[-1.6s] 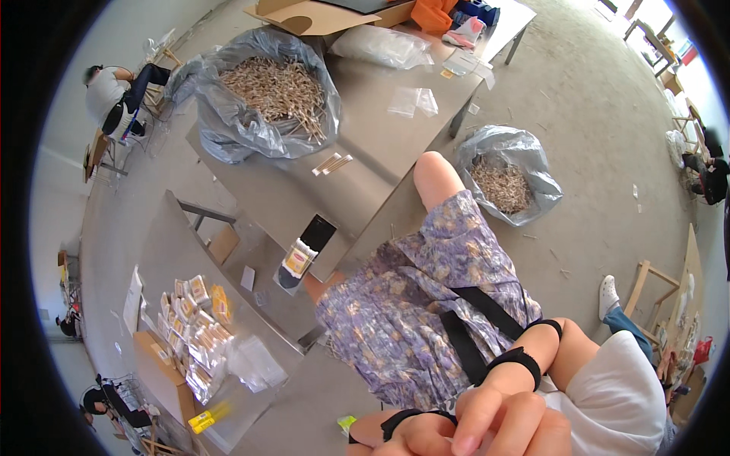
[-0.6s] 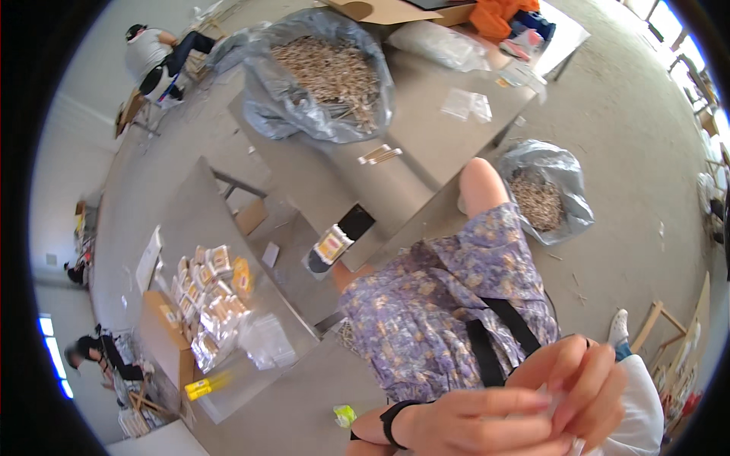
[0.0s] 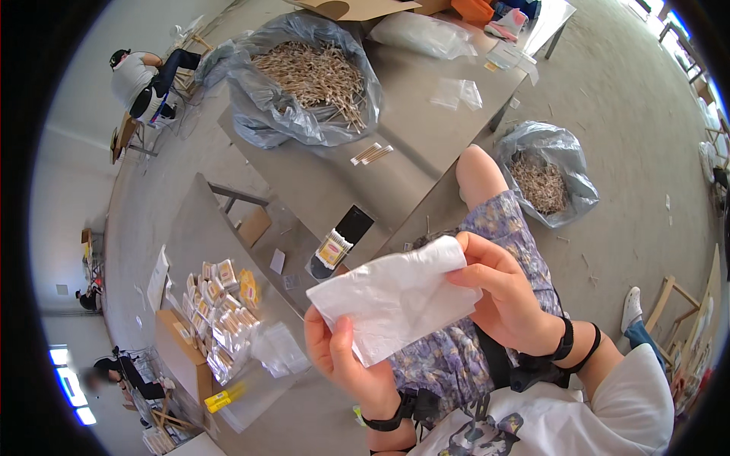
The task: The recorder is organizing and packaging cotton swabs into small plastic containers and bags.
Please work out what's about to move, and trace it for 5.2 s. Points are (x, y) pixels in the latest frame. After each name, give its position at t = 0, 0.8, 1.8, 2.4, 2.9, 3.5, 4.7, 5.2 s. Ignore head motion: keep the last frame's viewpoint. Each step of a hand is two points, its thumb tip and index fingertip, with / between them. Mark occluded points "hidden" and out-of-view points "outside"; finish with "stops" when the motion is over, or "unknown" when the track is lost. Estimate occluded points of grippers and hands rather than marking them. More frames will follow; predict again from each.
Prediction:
white paper tissue: (394, 299) (377, 277) hidden hidden hidden hidden hidden hidden
left hand: (337, 321)/(332, 287) (367, 327)/(359, 290) outside outside outside outside outside outside
right hand: (450, 273)/(448, 260) (408, 324)/(391, 286) outside outside outside outside outside outside

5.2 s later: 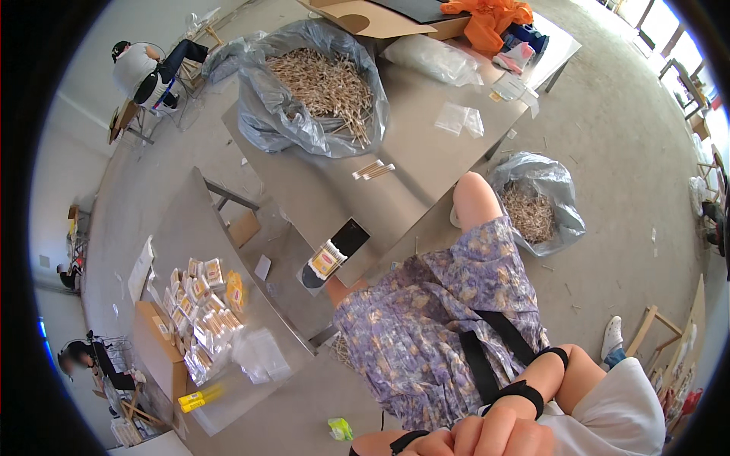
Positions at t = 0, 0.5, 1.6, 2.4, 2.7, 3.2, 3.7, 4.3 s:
white paper tissue: hidden hidden (410, 301) (381, 289) (393, 291) (392, 302) (387, 301) (404, 295)
left hand: outside outside (377, 334)/(379, 297) (383, 325)/(372, 309) (392, 323)/(388, 317) (387, 329)/(366, 309) (368, 326)/(351, 325) (396, 323)/(377, 308)
right hand: outside outside (442, 306)/(433, 278) (409, 339)/(396, 307) (411, 322)/(411, 300) (424, 306)/(422, 293) (431, 302)/(439, 281) (412, 329)/(417, 310)

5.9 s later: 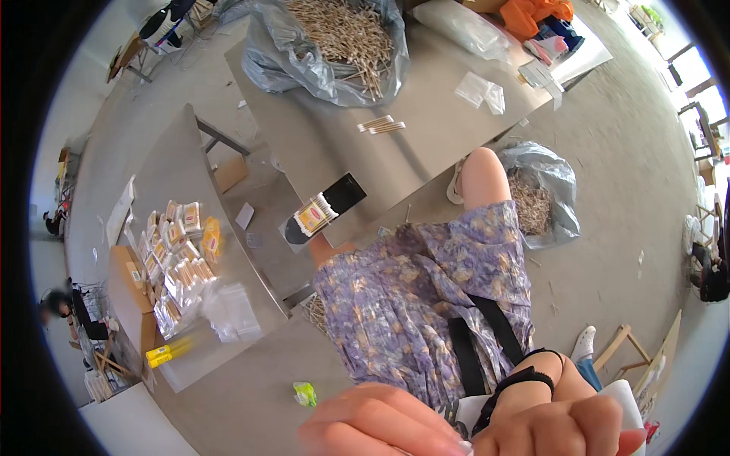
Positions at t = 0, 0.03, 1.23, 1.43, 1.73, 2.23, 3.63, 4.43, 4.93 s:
white paper tissue: (464, 448) (463, 446) (407, 264) (396, 276) (401, 297) hidden hidden (394, 291) (394, 282)
left hand: outside outside (394, 313)/(376, 296) (391, 309)/(359, 299) (384, 312)/(350, 308) outside outside (383, 309)/(358, 309) (404, 317)/(368, 302)
right hand: (641, 422)/outside (641, 424)/outside (406, 355)/(432, 322) (409, 351)/(431, 329) (437, 296)/(480, 249) outside/(595, 445) outside (452, 318)/(479, 292) (411, 296)/(431, 241)

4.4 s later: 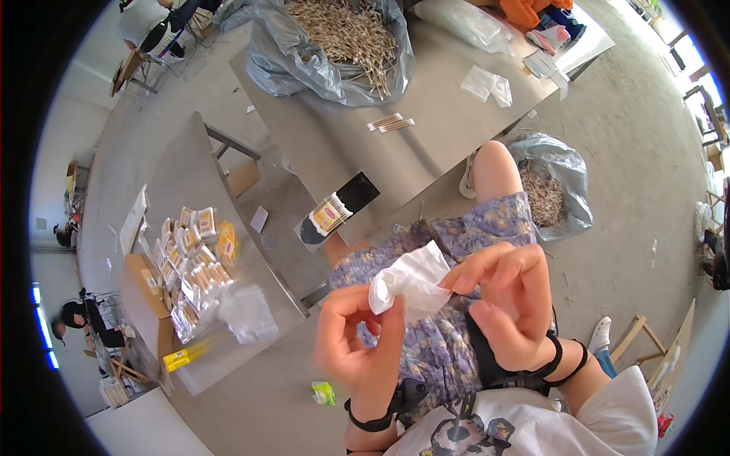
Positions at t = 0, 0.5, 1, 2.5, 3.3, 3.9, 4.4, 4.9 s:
white paper tissue: (411, 283) (411, 274) (443, 349) hidden hidden hidden hidden (412, 306)
left hand: (401, 301)/(376, 301) (421, 308)/(386, 294) (396, 375)/(346, 326) outside outside outside outside (363, 322)/(333, 289)
right hand: (469, 307)/(493, 280) (427, 287)/(445, 233) (477, 343)/(465, 309) outside (529, 431)/(522, 434) (525, 455)/outside outside (445, 312)/(434, 279)

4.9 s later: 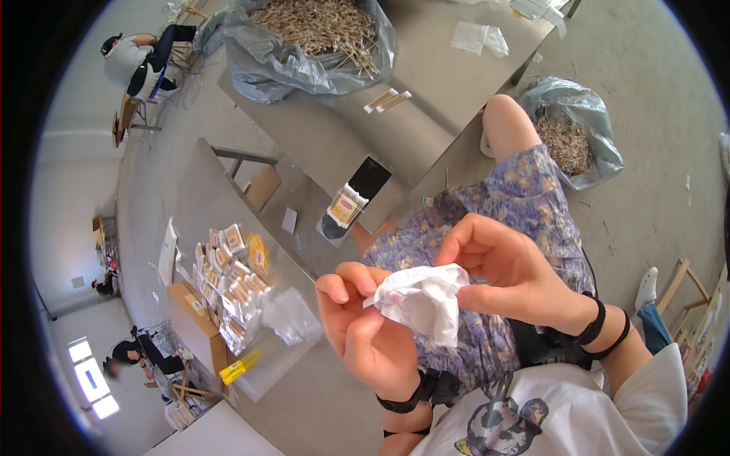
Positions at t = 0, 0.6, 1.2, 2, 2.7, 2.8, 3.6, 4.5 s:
white paper tissue: (422, 299) (435, 280) (504, 436) (518, 416) (444, 258) (441, 257) (405, 269) (365, 321)
left hand: (376, 321)/(339, 293) (409, 315)/(362, 273) (409, 441)/(389, 392) (443, 382)/(439, 353) (404, 337)/(368, 319) (401, 328)/(365, 308) (421, 283)/(403, 265) (369, 322)/(364, 323)
right hand: (458, 302)/(441, 267) (470, 282)/(459, 242) outside/(453, 428) (534, 431)/(475, 401) (477, 258)/(455, 225) (476, 253)/(455, 222) (438, 282)/(424, 269) (468, 280)/(448, 255)

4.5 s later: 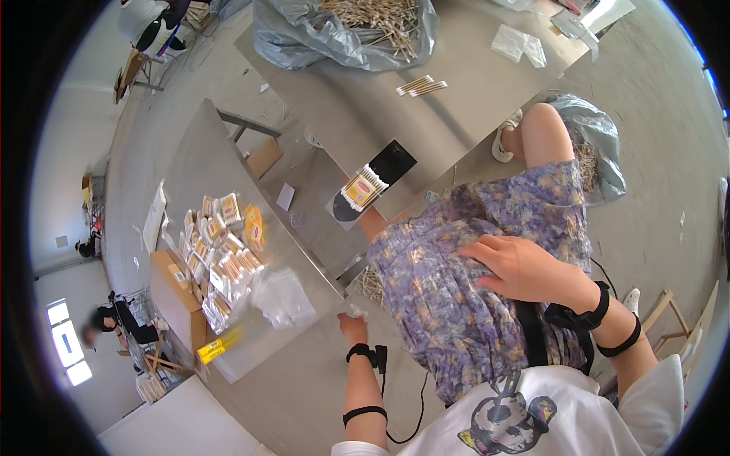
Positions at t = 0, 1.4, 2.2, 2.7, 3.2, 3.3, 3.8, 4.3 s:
small bunch of cotton swabs: (421, 87) hidden (430, 121) (431, 119) (434, 115) (437, 112) (431, 123) (425, 129)
loose handful of cotton swabs: hidden (398, 45) (423, 67) stops
left hand: (357, 313)/(352, 313) (400, 61)/(392, 49) (421, 141)/(418, 121) (432, 139)/(413, 105) (427, 136)/(420, 122) (424, 135)/(420, 125) (430, 144)/(425, 132) (405, 150)/(400, 148)
right hand: (483, 281)/(468, 253) (418, 116)/(412, 113) (442, 128)/(438, 112) (439, 124)/(420, 97) (450, 116)/(438, 105) (452, 108)/(443, 103) (441, 120)/(434, 115) (438, 127)/(436, 125)

